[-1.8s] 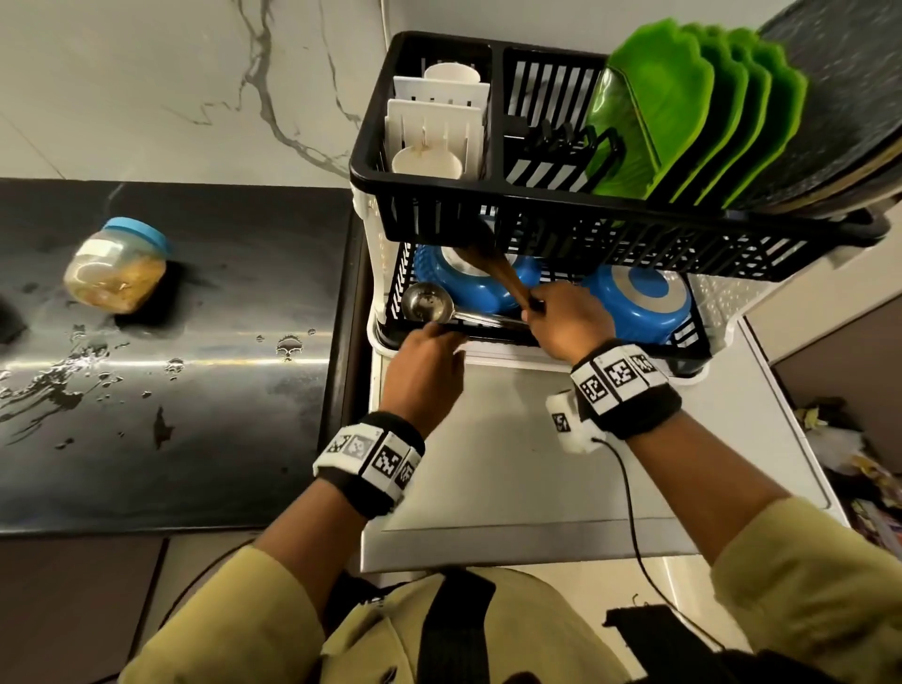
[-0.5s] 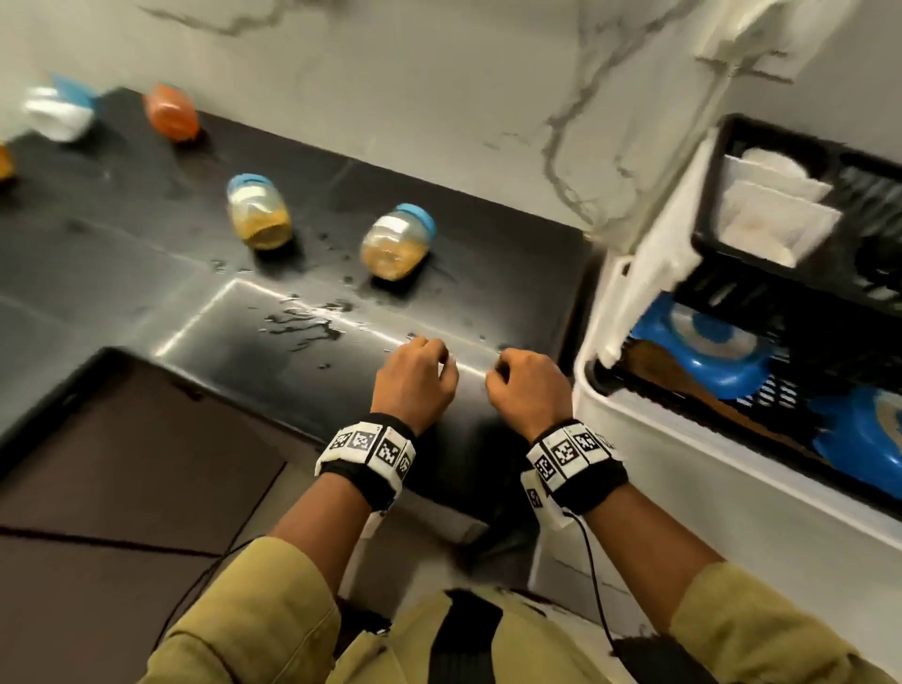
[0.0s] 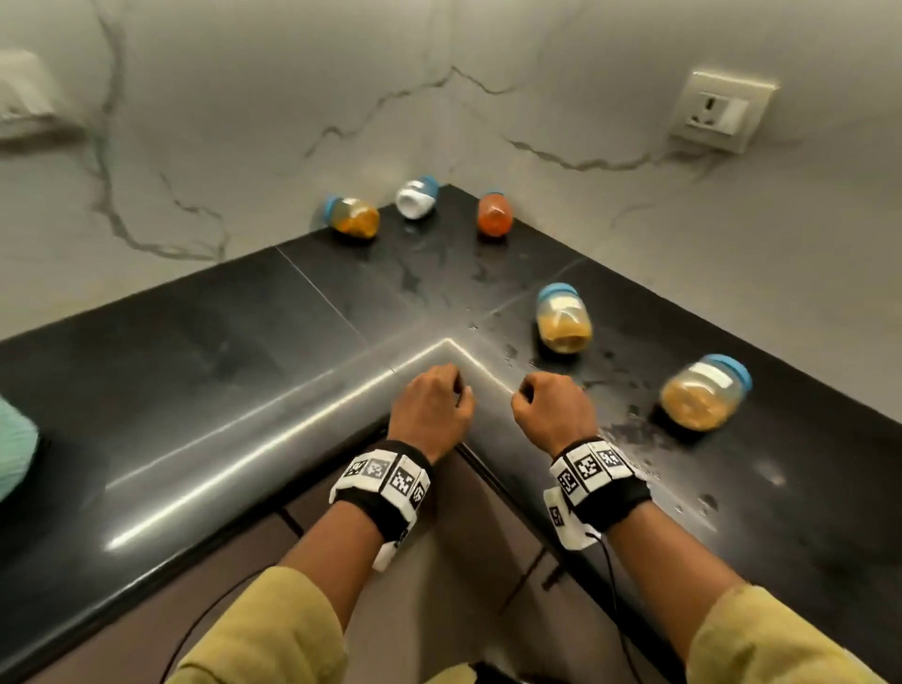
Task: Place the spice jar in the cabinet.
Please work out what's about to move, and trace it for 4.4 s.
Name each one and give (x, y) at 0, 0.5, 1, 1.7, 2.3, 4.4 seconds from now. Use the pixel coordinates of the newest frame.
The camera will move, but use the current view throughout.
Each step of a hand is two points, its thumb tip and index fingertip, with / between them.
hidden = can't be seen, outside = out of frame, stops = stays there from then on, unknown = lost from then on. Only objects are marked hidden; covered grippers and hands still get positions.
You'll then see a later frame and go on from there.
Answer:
blue-lidded jar of coriander powder: (564, 319) (564, 319) (556, 296) (602, 301) hidden hidden
blue-lidded jar of brown masala: (705, 392) (705, 392) (705, 392) (673, 396) (711, 390) (711, 390)
left hand: (466, 388)/(456, 396) (396, 335)/(388, 344) (508, 309)/(499, 311) (612, 306)/(602, 287) (830, 39)/(845, 1) unknown
right hand: (516, 392)/(521, 403) (450, 313)/(453, 323) (549, 288)/(548, 298) (699, 314)/(694, 323) outside unknown

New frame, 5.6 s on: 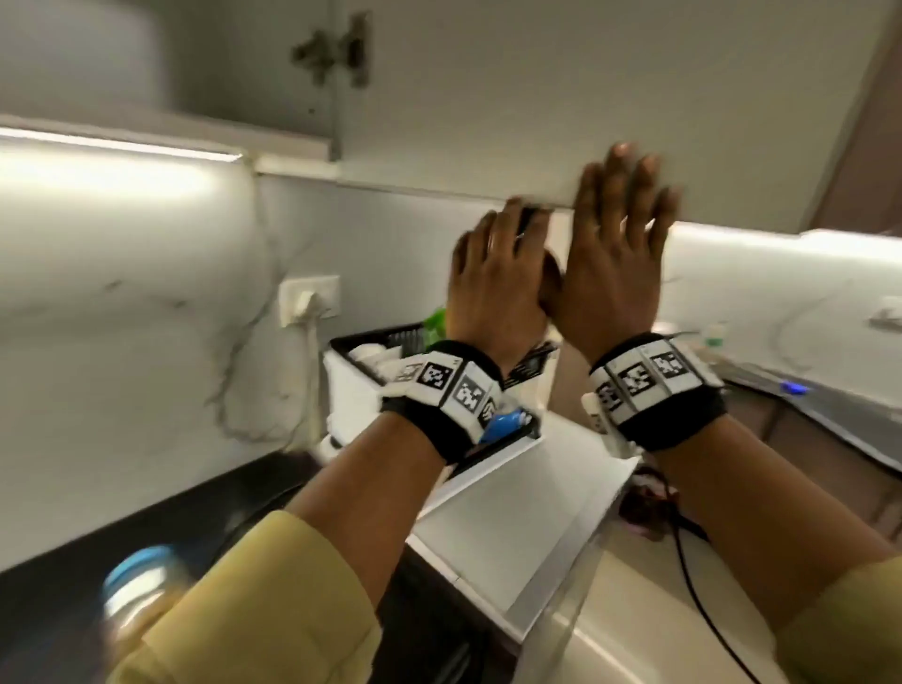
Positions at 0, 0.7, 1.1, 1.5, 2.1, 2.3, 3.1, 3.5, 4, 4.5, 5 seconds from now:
blue-lidded jar of coriander powder: hidden outside outside outside outside outside outside outside (144, 15) (137, 37) (145, 44)
blue-lidded jar of brown masala: (144, 598) (144, 598) (153, 593) (140, 591) (100, 606) (90, 618) (151, 403) (212, 56) (260, 57) (247, 65) (251, 67)
brown cabinet door: (606, 92) hidden hidden hidden hidden hidden outside stops
left hand: (535, 271)/(542, 217) outside outside outside outside outside (28, 502)/outside (67, 83)/outside (210, 88)/(75, 4) (196, 104)/(51, 20) (174, 87)/(66, 26)
right hand: (542, 244)/(596, 174) (100, 682)/(146, 631) (79, 651)/(157, 579) (84, 637)/(165, 554) (63, 652)/(131, 559) (54, 665)/(124, 567) (46, 480)/(190, 379) (111, 100)/(285, 58) (210, 89)/(290, 70) (224, 93)/(277, 78) (245, 93)/(279, 85)

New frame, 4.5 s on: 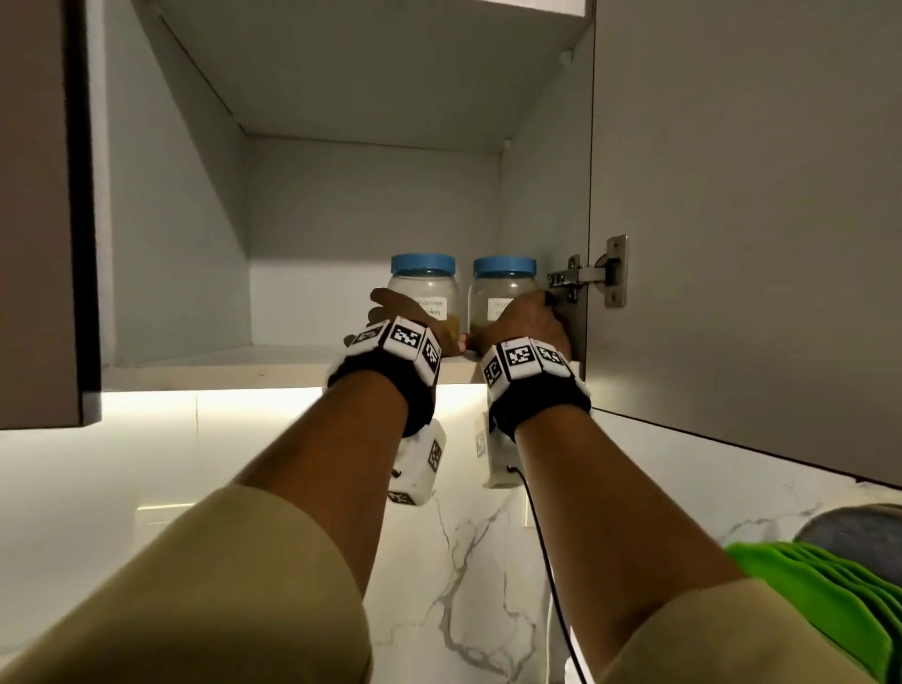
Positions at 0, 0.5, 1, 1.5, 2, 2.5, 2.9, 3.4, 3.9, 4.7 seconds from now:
blue-lidded jar of red chilli powder: outside outside outside outside outside outside outside outside outside (29, 624)
left hand: (457, 338)/(379, 298) (441, 330)/(382, 303) (420, 322)/(410, 300) outside outside outside outside outside outside outside
right hand: (479, 326)/(528, 303) (493, 327)/(527, 313) (501, 315)/(505, 328) outside outside outside outside outside outside outside/(74, 585)

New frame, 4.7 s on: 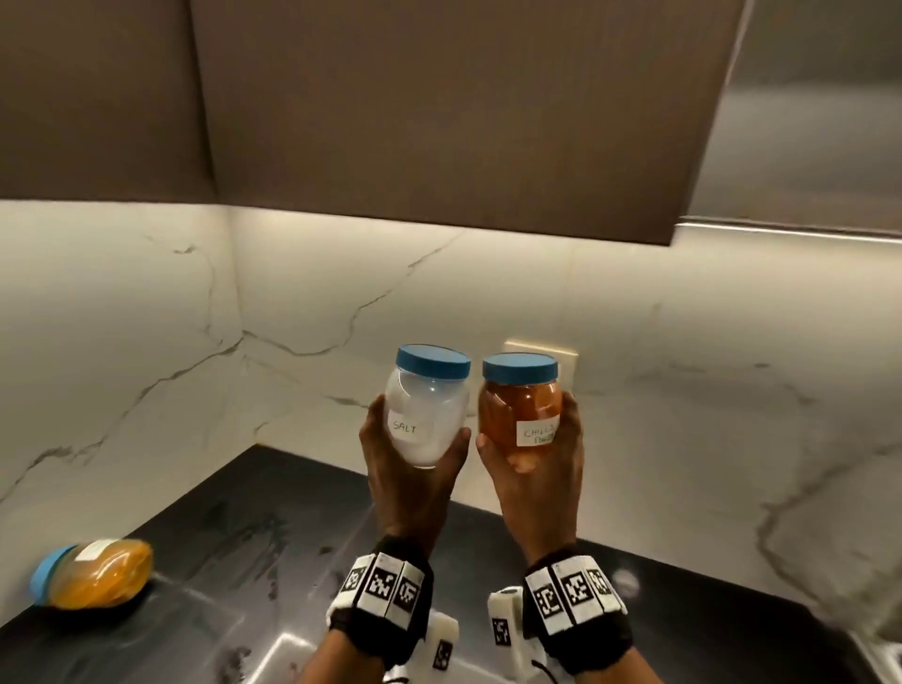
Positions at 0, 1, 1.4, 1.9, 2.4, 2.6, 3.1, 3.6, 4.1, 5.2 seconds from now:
blue-lidded jar of salt: (427, 405) (858, 70) (814, 101) (782, 125) (804, 117) stops
blue-lidded jar of red chilli powder: (520, 410) outside outside outside outside stops
blue-lidded jar of yellow-orange powder: (93, 574) (93, 574) (93, 574) (93, 574) (93, 574) (93, 574) (93, 574) (93, 574) (72, 574) (390, 442)
left hand: (469, 439)/(390, 398) outside/(795, 45) (878, 146)/(814, 145) (801, 178)/(754, 157) (812, 169)/(818, 134) (690, 338)/(698, 308) (286, 563)/(288, 556) outside outside (315, 489)/(311, 484)
right hand: (485, 435)/(557, 392) outside (849, 172)/outside (870, 164)/outside outside (746, 324)/(734, 309) (331, 536)/(330, 541) (130, 593)/(137, 595) (76, 614)/(99, 536) (363, 465)/(425, 420)

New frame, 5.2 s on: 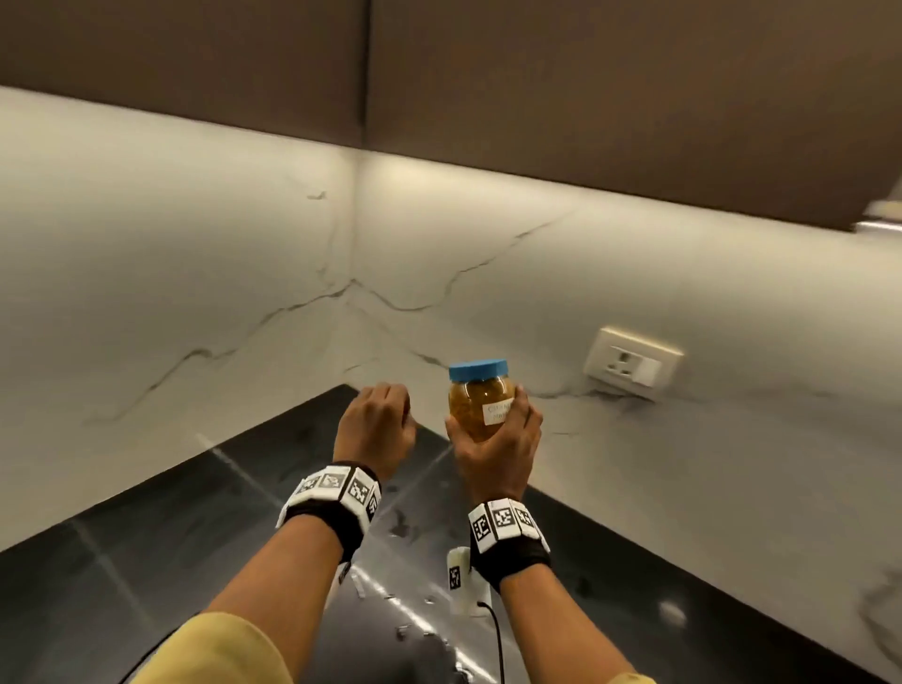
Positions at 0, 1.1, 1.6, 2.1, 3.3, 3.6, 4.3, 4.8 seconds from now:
left hand: (406, 427)/(404, 422) outside outside unknown
right hand: (452, 415)/(516, 388) outside outside unknown

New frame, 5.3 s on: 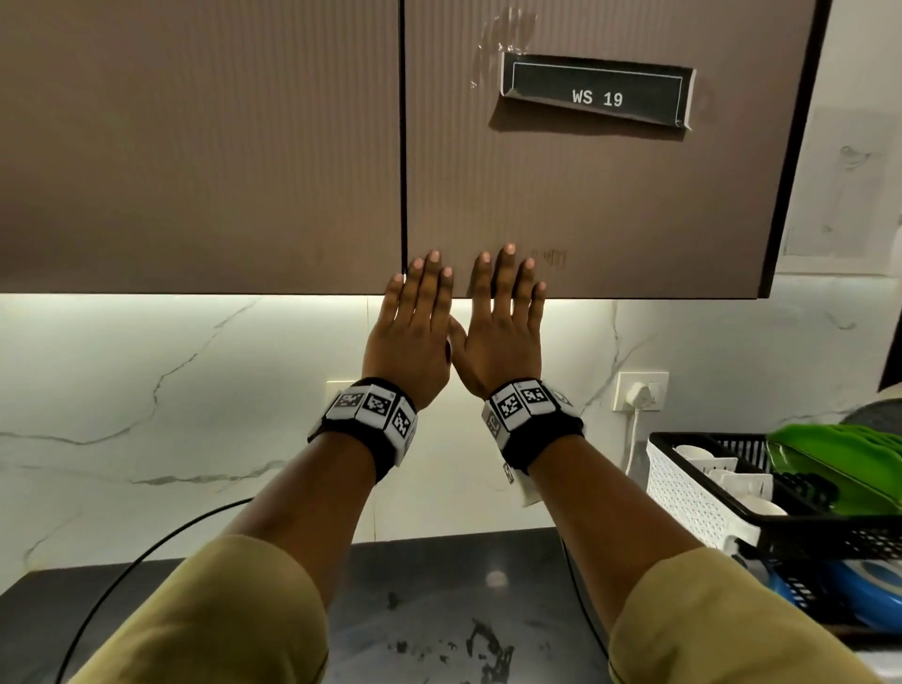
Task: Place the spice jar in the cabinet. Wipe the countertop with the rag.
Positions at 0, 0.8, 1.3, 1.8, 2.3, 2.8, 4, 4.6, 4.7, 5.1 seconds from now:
brown cabinet door: (599, 148) (420, 277) hidden hidden hidden hidden hidden hidden hidden hidden
left hand: (443, 325)/(438, 271) outside unknown
right hand: (448, 313)/(489, 263) outside unknown

